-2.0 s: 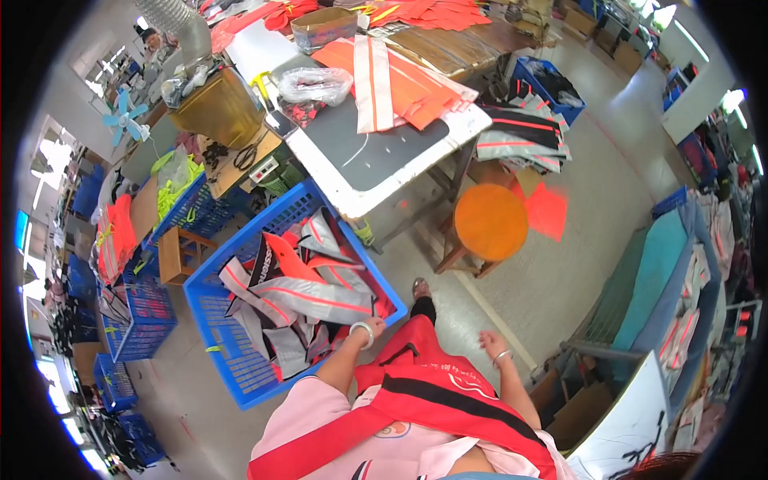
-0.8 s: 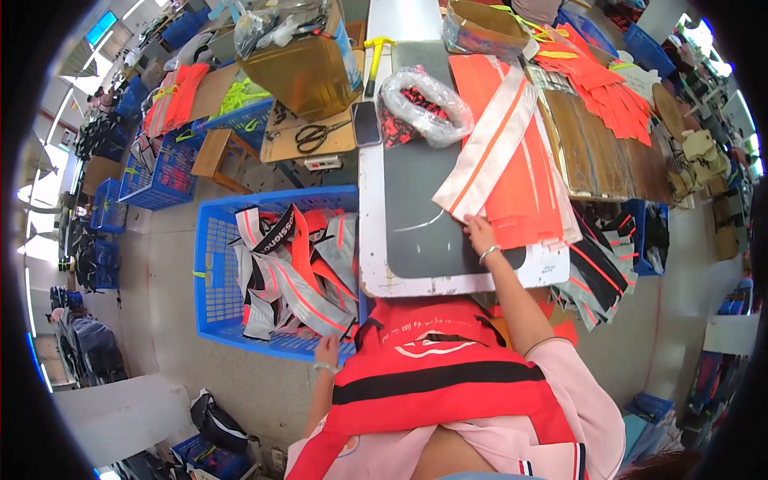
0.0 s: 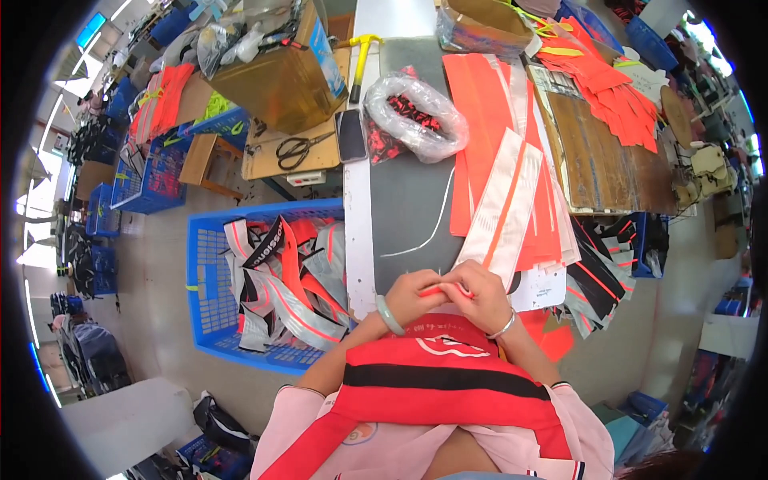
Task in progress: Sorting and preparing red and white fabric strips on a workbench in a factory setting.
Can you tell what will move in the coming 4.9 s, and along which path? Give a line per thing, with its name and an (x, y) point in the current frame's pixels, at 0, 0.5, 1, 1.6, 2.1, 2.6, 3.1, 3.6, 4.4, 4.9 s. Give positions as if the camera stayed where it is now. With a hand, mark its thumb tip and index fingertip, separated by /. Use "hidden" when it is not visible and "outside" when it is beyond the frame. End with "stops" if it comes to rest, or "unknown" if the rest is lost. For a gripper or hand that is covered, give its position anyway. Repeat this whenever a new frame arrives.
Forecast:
orange and white fabric strip: (496, 222) (462, 248) (455, 248) (467, 212) (479, 216) (481, 216) (488, 238) (485, 264) (507, 287) (455, 275)
bunch of red and black zipper pulls: hidden hidden hidden hidden hidden (403, 90) (429, 234) (424, 254) stops
red and black zipper pull: hidden hidden hidden hidden hidden hidden hidden hidden (425, 227) (421, 245)
left hand: (448, 296)/(445, 286) (465, 325)/(452, 316) (468, 321)/(452, 316) (441, 270)/(440, 272) (408, 123)/(400, 114) (399, 111)/(398, 110) (421, 255)/(422, 251) (431, 253)/(431, 244) (424, 231)/(425, 231) (421, 238)/(429, 234)
right hand: (446, 288)/(450, 283) (463, 314)/(468, 314) (463, 307)/(475, 310) (450, 283)/(446, 276) (442, 250)/(443, 245) (445, 251)/(444, 247) (524, 273)/(522, 267) (516, 309)/(514, 300) (525, 285)/(522, 270) (450, 270)/(446, 259)

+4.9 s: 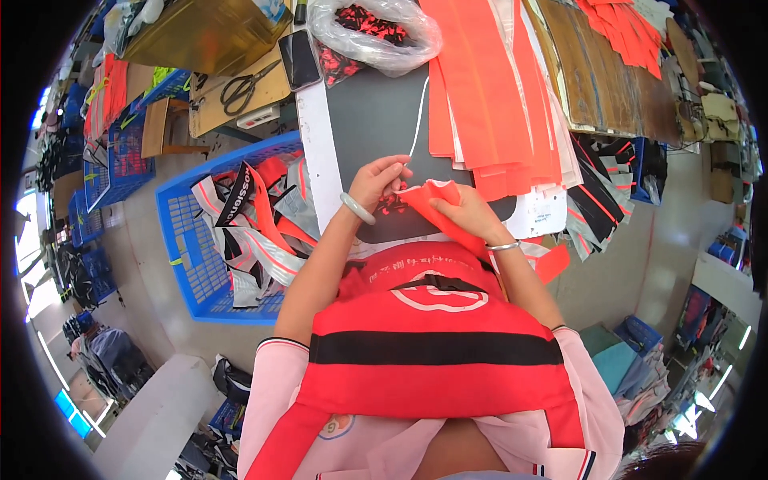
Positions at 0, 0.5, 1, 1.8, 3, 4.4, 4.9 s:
orange and white fabric strip: (442, 210) (447, 203) (449, 216) (473, 235) (458, 243) (448, 243) (447, 231)
red and black zipper pull: (400, 174) (410, 174) (420, 200) (452, 220) hidden (431, 211) (433, 199)
left hand: (399, 166)/(408, 160) (407, 160)/(418, 162) (412, 190)/(419, 190) (434, 214)/(440, 197) (433, 223)/(448, 203) (424, 213)/(424, 207) (411, 190)/(412, 183)
right hand: (435, 202)/(430, 187) (436, 193)/(431, 177) (441, 218)/(438, 210) (475, 245)/(471, 234) (458, 227)/(449, 207) (450, 223)/(443, 210) (446, 212)/(441, 196)

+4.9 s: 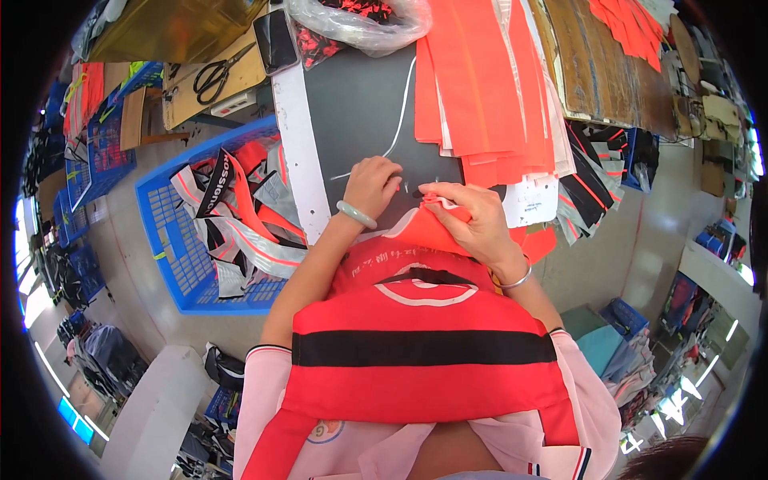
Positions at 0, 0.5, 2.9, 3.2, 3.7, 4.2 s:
orange and white fabric strip: (434, 228) (426, 226) (437, 233) (437, 234) (424, 252) (432, 236)
left hand: (396, 178)/(396, 170) (404, 210)/(406, 189) (410, 224)/(403, 235) (412, 233)/(398, 238) (406, 251)/(379, 246) (422, 230)/(402, 236)
right hand: (433, 207)/(428, 190) (430, 208)/(424, 188) (428, 237)/(432, 230) (427, 237)/(432, 230) (417, 257)/(425, 239) (432, 242)/(437, 226)

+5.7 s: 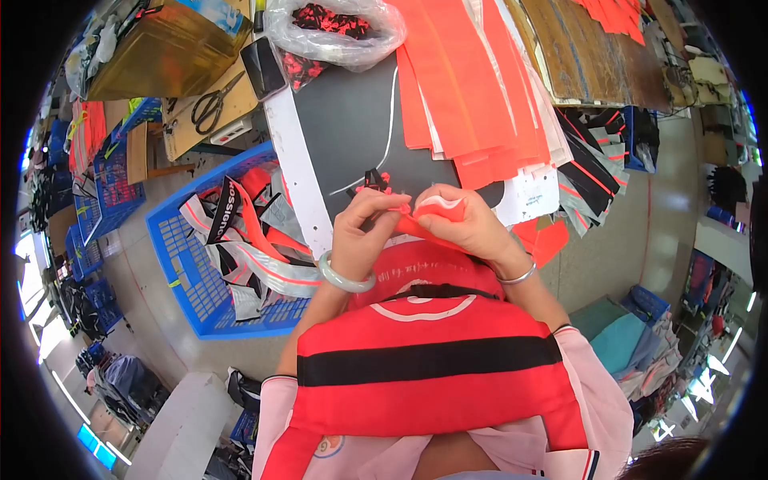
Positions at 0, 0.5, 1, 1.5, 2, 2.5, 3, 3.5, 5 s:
orange and white fabric strip: (432, 218) (419, 222) (443, 226) (443, 224) (431, 220) (432, 247) (446, 253) (449, 248) (459, 233)
left hand: (396, 215)/(405, 203) (405, 217)/(417, 203) (434, 205)/(437, 190) (439, 206)/(434, 197) (432, 207)/(424, 198) (428, 232)/(426, 223) (438, 246)/(437, 236) (444, 246)/(438, 236) (444, 240)/(440, 231)
right hand: (424, 216)/(422, 213) (428, 215)/(426, 208) (441, 195)/(444, 192) (442, 201)/(444, 199) (427, 207)/(434, 201) (434, 224)/(436, 217) (442, 238)/(442, 233) (447, 243)/(444, 237) (450, 245)/(447, 232)

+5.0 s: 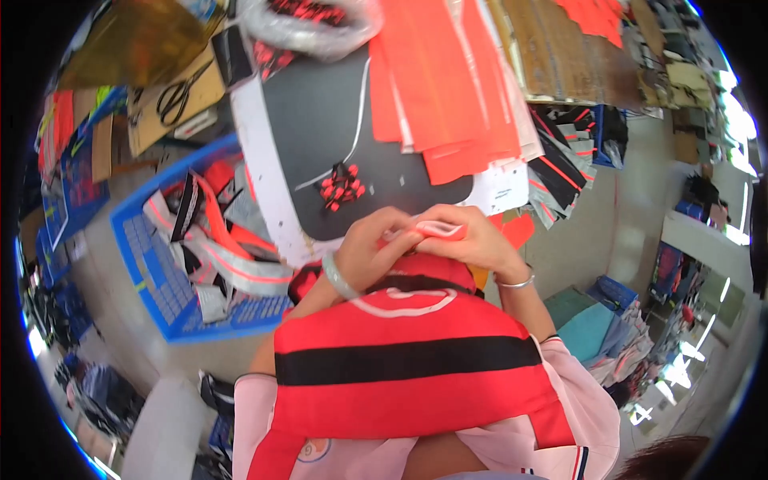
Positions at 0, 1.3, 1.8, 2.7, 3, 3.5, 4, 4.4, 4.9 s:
orange and white fabric strip: (434, 233) (539, 53) stops
orange and white fabric strip: (434, 66) (434, 66) (434, 66) (470, 82) (480, 119) (498, 211) (494, 251) (475, 223) (458, 205)
left hand: (416, 239)/(411, 229) (397, 196)/(387, 183) (401, 208)/(390, 192) (456, 81)/(468, 77) (460, 68)/(452, 52) (466, 204)/(459, 180) (469, 261)/(444, 265) (362, 174)/(356, 174) (377, 174)/(372, 173)
right hand: (422, 244)/(419, 231) (531, 68)/(544, 52) (484, 78)/(494, 60) (525, 205)/(518, 193) (533, 233)/(529, 228) (474, 187)/(470, 176) (470, 258)/(473, 257) (475, 217)/(474, 207) (464, 200)/(461, 192)

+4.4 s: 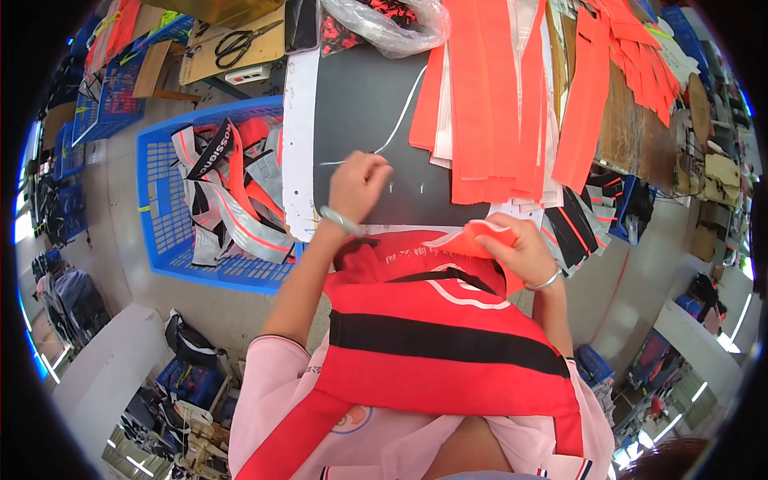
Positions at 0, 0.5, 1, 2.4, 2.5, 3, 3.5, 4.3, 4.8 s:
orange and white fabric strip: (478, 244) (467, 221) (454, 243) (485, 254) (491, 257) (476, 255) (506, 271) (490, 264) (507, 262)
left hand: (388, 170)/(382, 168) (401, 175)/(397, 172) (425, 232)/(427, 229) (438, 239)/(449, 225) (438, 242)/(455, 231) (437, 236)/(456, 225) (459, 259)/(482, 247) (473, 251)/(474, 240) (487, 255)/(493, 242)
right hand: (480, 241)/(482, 231) (475, 221)/(475, 213) (454, 236)/(459, 229) (464, 245)/(463, 240) (468, 250)/(466, 245) (468, 248)/(475, 241) (481, 255)/(481, 239) (478, 250)/(479, 241) (491, 249)/(492, 239)

